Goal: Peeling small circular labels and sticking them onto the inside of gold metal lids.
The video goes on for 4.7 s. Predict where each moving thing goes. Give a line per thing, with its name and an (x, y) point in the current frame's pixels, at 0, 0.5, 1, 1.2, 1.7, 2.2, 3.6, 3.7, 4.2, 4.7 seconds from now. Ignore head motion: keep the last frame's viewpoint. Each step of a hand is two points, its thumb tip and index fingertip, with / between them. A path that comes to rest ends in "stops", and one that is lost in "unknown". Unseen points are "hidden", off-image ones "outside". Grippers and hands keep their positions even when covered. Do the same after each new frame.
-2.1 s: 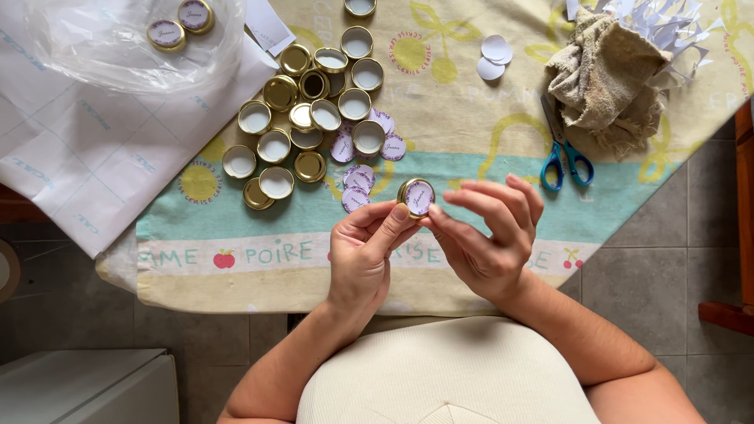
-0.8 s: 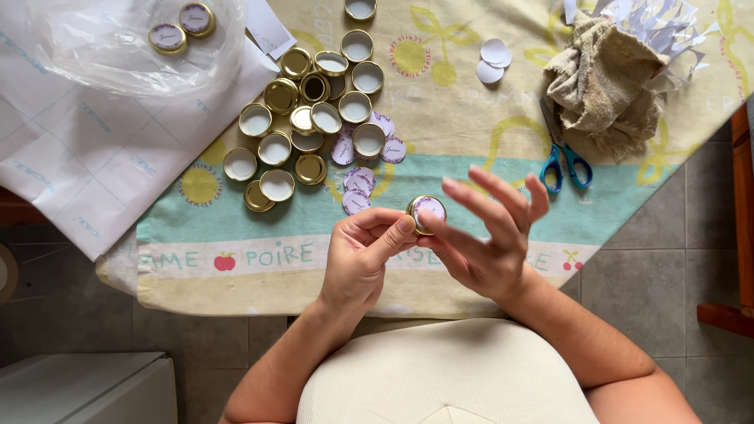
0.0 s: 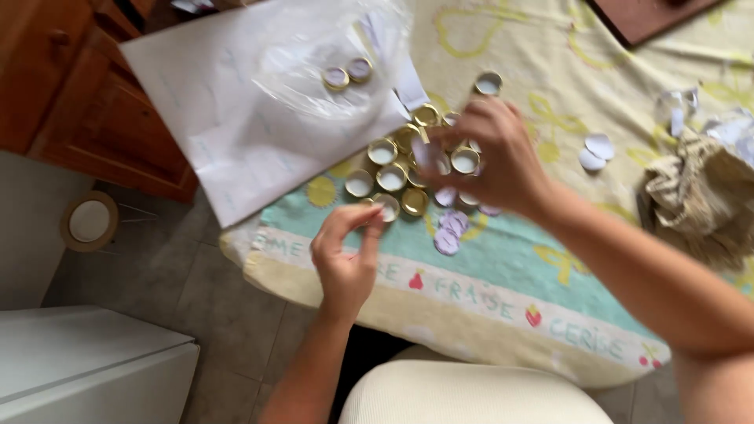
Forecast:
gold lid with purple label: (426, 153) (328, 45) stops
gold metal lid: (384, 208) (384, 208) (384, 208) (384, 208) (491, 288) (509, 254) (743, 157) (707, 148) (504, 263) (514, 266)
round purple label: (490, 208) (490, 208) (490, 208) (490, 208) (490, 208) (490, 208) (490, 208) (490, 208) (490, 208) (510, 210)
left hand: (382, 212)/(383, 207) (336, 217)/(352, 205) (388, 215)/(364, 190) (396, 229)/(380, 192) (491, 276)/(490, 285) (525, 277)/(527, 230) (716, 167)/(747, 142) (695, 165)/(717, 135) (498, 288)/(506, 247) (526, 228)/(539, 199)
right hand: (423, 176)/(433, 138) (361, 38)/(367, 53) (617, 202)/(616, 215) (590, 217)/(591, 239) (503, 286)/(496, 277) (520, 247)/(514, 247) (752, 159)/outside outside (508, 211)/(514, 196) (522, 208)/(518, 190)

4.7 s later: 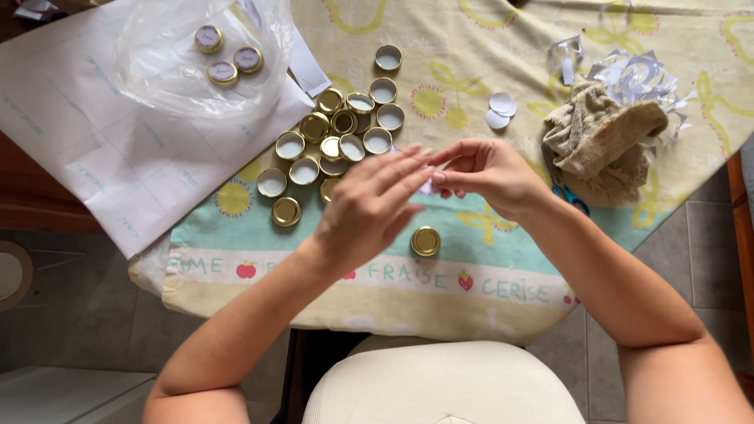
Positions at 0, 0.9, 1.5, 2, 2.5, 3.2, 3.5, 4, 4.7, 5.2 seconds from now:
round purple label: (428, 184) (453, 188) stops
left hand: (430, 202)/(438, 171) (441, 203)/(456, 173) (438, 206)/(446, 175) stops
right hand: (436, 180)/(431, 162) (462, 192)/(456, 199) (461, 204)/(455, 198) stops

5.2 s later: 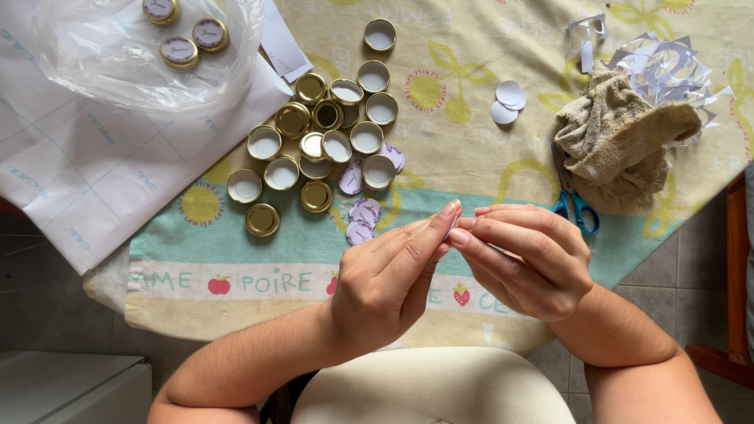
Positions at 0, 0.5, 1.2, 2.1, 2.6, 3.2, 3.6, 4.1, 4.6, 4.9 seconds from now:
left hand: (437, 246)/(447, 213) (439, 248)/(449, 214) (437, 249)/(450, 215) (442, 233)/(451, 206) (441, 234)/(453, 206) (441, 233)/(453, 206) (442, 231)/(453, 206) (443, 230)/(453, 207) (442, 233)/(453, 206) (438, 235)/(451, 207)
right hand: (466, 243)/(458, 233) (465, 244)/(457, 235) (467, 244)/(457, 236) (462, 231)/(458, 219) stops

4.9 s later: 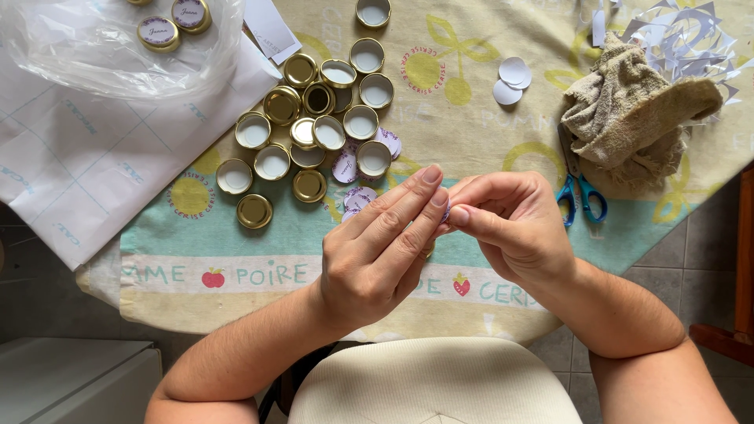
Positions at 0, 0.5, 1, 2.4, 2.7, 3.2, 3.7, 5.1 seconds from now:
left hand: (430, 229)/(445, 198) (438, 227)/(451, 202) (437, 223)/(446, 198) (439, 240)/(450, 211) (437, 241)/(448, 212) (437, 241)/(449, 212) (439, 236)/(452, 210) (445, 240)/(454, 204)
right hand: (455, 217)/(450, 212) (456, 218)/(457, 221) (453, 217)/(452, 218) (468, 232)/(463, 226) (468, 232)/(462, 226) (465, 233)/(461, 226) (466, 235)/(460, 226) (462, 224)/(459, 219)

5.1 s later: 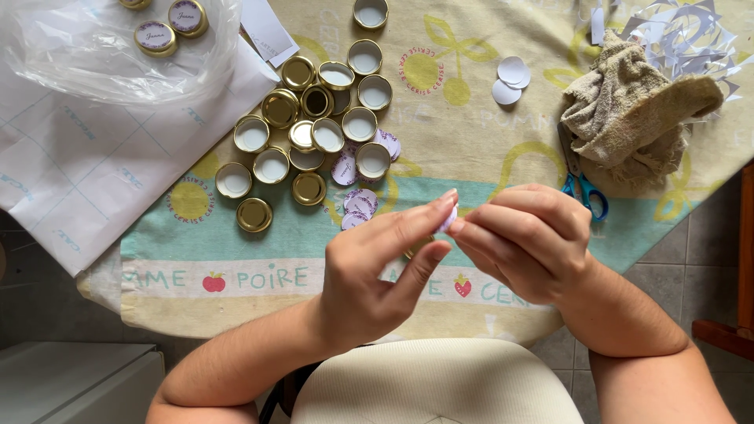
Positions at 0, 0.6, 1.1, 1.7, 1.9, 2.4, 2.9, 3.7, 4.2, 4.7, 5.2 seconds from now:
round purple label: (448, 218) (408, 198) (430, 226) (443, 212) (440, 233) (422, 245) (422, 244) (422, 249) stops
round white backing paper: hidden (431, 212) (489, 126) stops
left hand: (442, 244)/(450, 207) (395, 195)/(418, 183) (417, 216)/(452, 215) (412, 274)/(410, 227) (416, 269)/(415, 226) (414, 267)/(403, 233) (418, 266)/(412, 254) (417, 266)/(416, 257) (414, 264)/(422, 254) (416, 265)/(423, 251) (421, 265)/(402, 216)
right hand: (459, 227)/(456, 222) (459, 234)/(449, 218) (457, 222)/(448, 208) (461, 218)/(467, 216) (457, 239)/(460, 235) (439, 249)/(443, 246) (436, 250)/(441, 248) (435, 249)/(442, 248) (436, 248)/(440, 248) (456, 249)/(448, 253) (438, 260)/(431, 258)

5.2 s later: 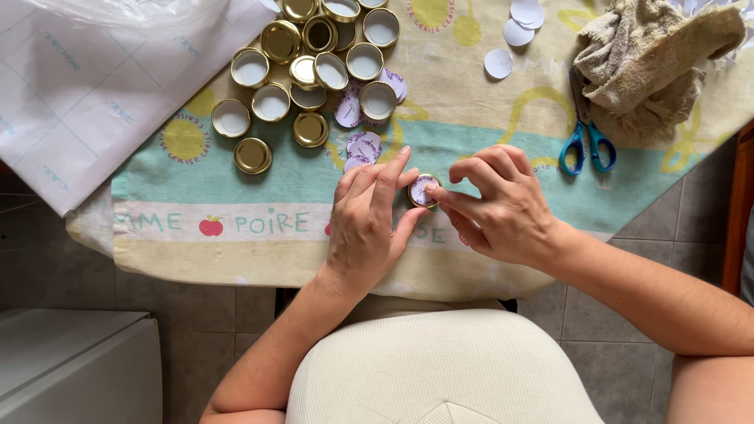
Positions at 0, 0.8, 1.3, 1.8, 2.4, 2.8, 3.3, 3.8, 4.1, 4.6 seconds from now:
gold metal lid: (424, 191) (424, 191) (424, 192) (431, 197) (433, 199) (432, 198) (430, 199) (429, 199) (434, 201) (438, 206)
round purple label: (424, 190) (424, 190) (424, 191) (433, 198) (435, 200) (434, 199) (433, 201) (430, 200) (435, 202) (439, 206)
left hand: (424, 206)/(408, 149) (430, 210)/(401, 149) (428, 209)/(402, 153) (431, 209)/(418, 177) (427, 210)/(428, 187) (427, 210)/(422, 183) (428, 209)/(420, 180) (429, 211)/(404, 171) (432, 216)/(408, 176) (436, 221)/(416, 181)
right hand: (443, 197)/(436, 195) (454, 201)/(450, 194) (468, 196)/(460, 189) (447, 194)/(445, 181) (446, 190)/(442, 185) (447, 191)/(442, 186) (444, 194)/(441, 186) (444, 196)/(444, 188) (437, 214)/(441, 199) (438, 228)/(439, 211)

